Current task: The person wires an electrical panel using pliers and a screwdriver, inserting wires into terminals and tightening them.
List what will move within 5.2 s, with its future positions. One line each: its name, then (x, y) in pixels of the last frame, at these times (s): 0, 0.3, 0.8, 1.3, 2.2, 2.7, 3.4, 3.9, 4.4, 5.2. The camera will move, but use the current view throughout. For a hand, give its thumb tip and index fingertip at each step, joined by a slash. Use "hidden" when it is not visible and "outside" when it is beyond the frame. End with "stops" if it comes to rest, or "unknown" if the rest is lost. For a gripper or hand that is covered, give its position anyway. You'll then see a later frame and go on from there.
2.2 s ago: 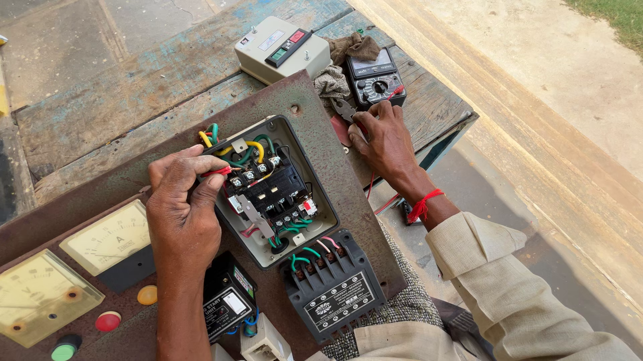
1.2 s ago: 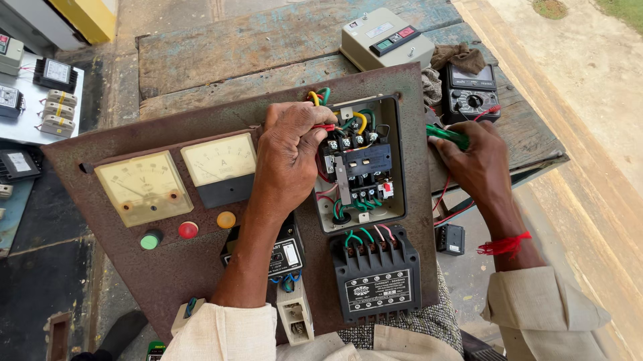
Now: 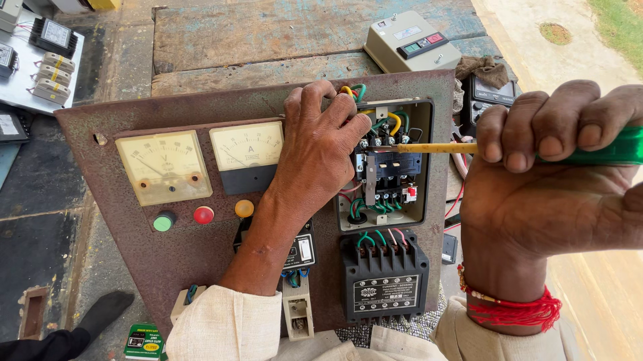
green-handled screwdriver: (527, 148) (514, 146) (504, 158) (455, 171) (450, 184) (444, 179) (440, 185) (443, 180) (444, 179) (437, 177)
right hand: (634, 141)/(578, 134) outside/(564, 150) outside/(526, 182) (471, 159)/(478, 153) (441, 206)/(487, 167) (449, 199)/(500, 160) (442, 195)/(494, 163) (440, 185)/(498, 151) (443, 192)/(504, 147) (442, 192)/(492, 159)

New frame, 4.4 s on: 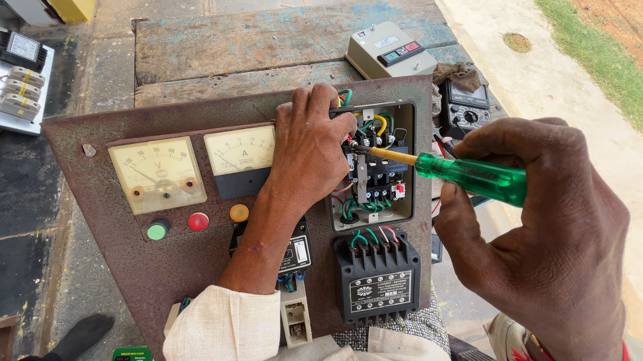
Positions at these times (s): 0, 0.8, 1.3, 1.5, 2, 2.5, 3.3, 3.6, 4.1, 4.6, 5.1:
green-handled screwdriver: (440, 167) (434, 165) (432, 167) (422, 173) (426, 172) (425, 168) (418, 164) (422, 163) (418, 166) (415, 164) (406, 175)
looped red wire: hidden hidden hidden hidden hidden hidden (338, 123) (339, 123) (340, 124) (350, 134) (341, 127)
left hand: (338, 144)/(351, 132) (340, 139)/(352, 133) (342, 139)/(356, 131) (343, 139)/(355, 130) (342, 140)/(356, 129) (342, 137)/(354, 125) (346, 166)/(360, 131) (354, 172)/(361, 132) (354, 172)/(361, 133) (340, 167)/(352, 121) (330, 129)/(342, 103)
right hand: (439, 180)/(491, 135) (438, 179)/(483, 145) (432, 174)/(479, 137) (425, 193)/(459, 157) (421, 177)/(473, 155) (429, 179)/(467, 140) (410, 168)/(460, 141) (432, 179)/(472, 152) (432, 188)/(466, 154) (414, 166)/(467, 157) (393, 180)/(444, 157)

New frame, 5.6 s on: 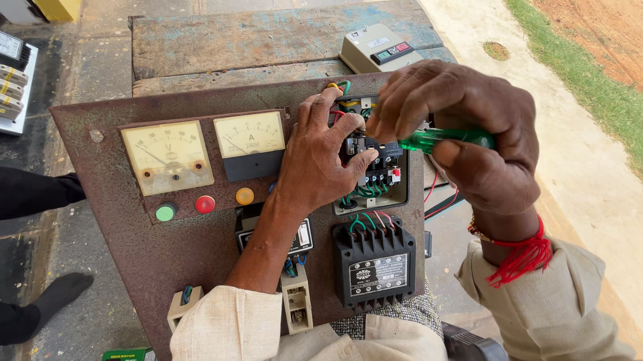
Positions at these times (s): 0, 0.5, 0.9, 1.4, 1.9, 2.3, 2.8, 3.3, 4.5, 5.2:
green-handled screwdriver: (420, 139) (409, 136) (418, 130) (394, 129) (393, 132) (389, 133) (383, 142) (394, 138) (517, 81) (450, 186)
left hand: (369, 157)/(360, 125) (372, 144)/(355, 123) (373, 144)/(356, 128) (373, 145)/(357, 124) (373, 147)/(345, 105) (373, 149)/(338, 97) (337, 145)/(332, 105) (344, 138)/(334, 106) (366, 145)/(338, 113) (373, 149)/(342, 109)
right hand: (441, 146)/(410, 147) (514, 109)/(449, 129) (541, 87)/(476, 125) (455, 88)/(441, 138) (439, 121)/(455, 150) (460, 105)/(439, 139) (458, 125)/(424, 159) (478, 112)/(457, 157) outside/(546, 32) (439, 103)/(431, 98)

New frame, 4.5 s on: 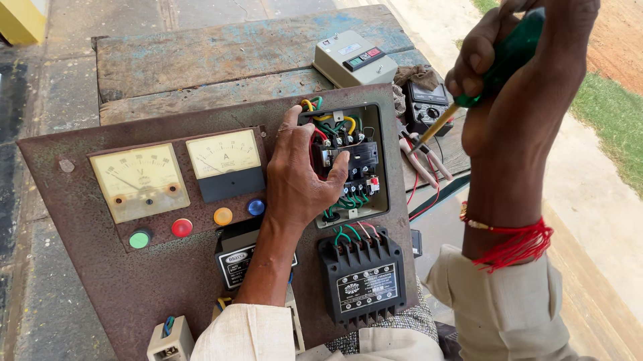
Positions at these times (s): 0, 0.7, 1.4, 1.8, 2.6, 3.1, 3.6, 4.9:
green-handled screwdriver: (470, 95) (428, 189) (428, 189) (428, 189) hidden hidden hidden hidden
left hand: (344, 155)/(314, 126) (351, 159)/(318, 121) (352, 161)/(314, 118) (353, 157)/(315, 114) (335, 149)/(321, 146) (307, 208)/(310, 185) (233, 271)/(215, 250) (266, 269)/(248, 275)
right hand: (552, 8)/(500, 44) (414, 108)/(406, 104) (370, 134)/(368, 111) (421, 124)/(417, 110) (414, 147)/(418, 141) (398, 158)/(400, 138) (353, 235)/(353, 228) (281, 297)/(274, 278)

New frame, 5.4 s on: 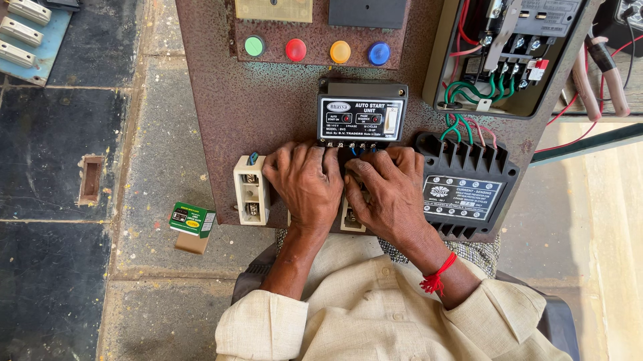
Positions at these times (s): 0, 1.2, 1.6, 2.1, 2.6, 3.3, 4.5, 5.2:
pliers with pink handles: (597, 73) (597, 73) (597, 73) (597, 73) (597, 73) hidden (380, 189) (387, 183)
left hand: (333, 148)/(326, 148) (340, 165)/(326, 154) (334, 165)/(330, 163) (334, 167)/(332, 171) (342, 162)/(333, 165) (336, 152)/(335, 137) (327, 150)/(328, 135) (337, 154)/(331, 134)
right hand: (349, 182)/(349, 162) (352, 186)/(350, 162) (350, 188)/(349, 166) (353, 182)/(352, 156) (627, 76)/(639, 72) outside (407, 204)/(384, 205) (397, 220)/(387, 179)

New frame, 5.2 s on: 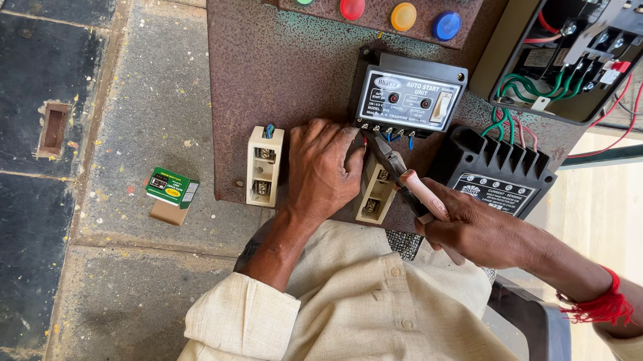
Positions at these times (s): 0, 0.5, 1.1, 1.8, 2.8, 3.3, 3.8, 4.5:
pliers with pink handles: (412, 189) (412, 193) (407, 194) (410, 199) (379, 204) (379, 201) (371, 202) (371, 212)
short red wire end: (364, 141) (365, 142) (365, 144) (368, 143) (357, 135) stops
left hand: (358, 151)/(354, 128) (366, 156)/(358, 128) (364, 158)/(358, 131) (349, 145)/(355, 130) (333, 146)/(338, 109) (334, 146)/(342, 106) (344, 131)/(345, 95) (343, 131)/(346, 93)
right hand: (418, 230)/(405, 183) (420, 235)/(403, 195) (409, 234)/(398, 186) (419, 236)/(403, 189) (406, 230)/(375, 203) (393, 237)/(376, 197) (386, 244)/(368, 187) (382, 246)/(378, 217)

